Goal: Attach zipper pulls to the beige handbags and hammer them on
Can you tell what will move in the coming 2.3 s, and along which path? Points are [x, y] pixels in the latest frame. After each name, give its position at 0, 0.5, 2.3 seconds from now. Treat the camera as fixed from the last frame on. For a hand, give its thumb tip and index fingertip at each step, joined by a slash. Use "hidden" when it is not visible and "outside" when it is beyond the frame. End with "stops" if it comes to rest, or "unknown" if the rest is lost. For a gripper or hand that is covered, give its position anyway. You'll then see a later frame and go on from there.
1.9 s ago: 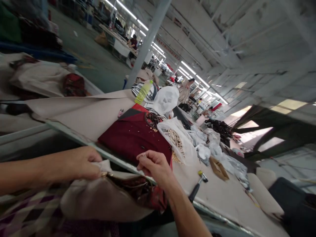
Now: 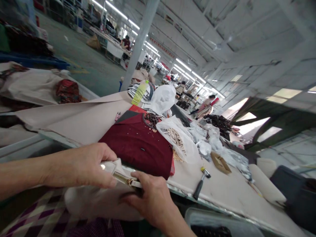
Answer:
beige handbag with red patterned lining: [104, 197] [104, 160] [98, 162]
small hammer with yellow tip: [201, 182] [201, 182] [160, 148]
beige strip zipper pull: [136, 184] [141, 149] [134, 146]
left hand: [111, 182]/[108, 184] [130, 134]/[123, 133] [116, 142]/[129, 141]
right hand: [121, 202]/[128, 177] [128, 158]/[138, 149] [161, 165]/[162, 158]

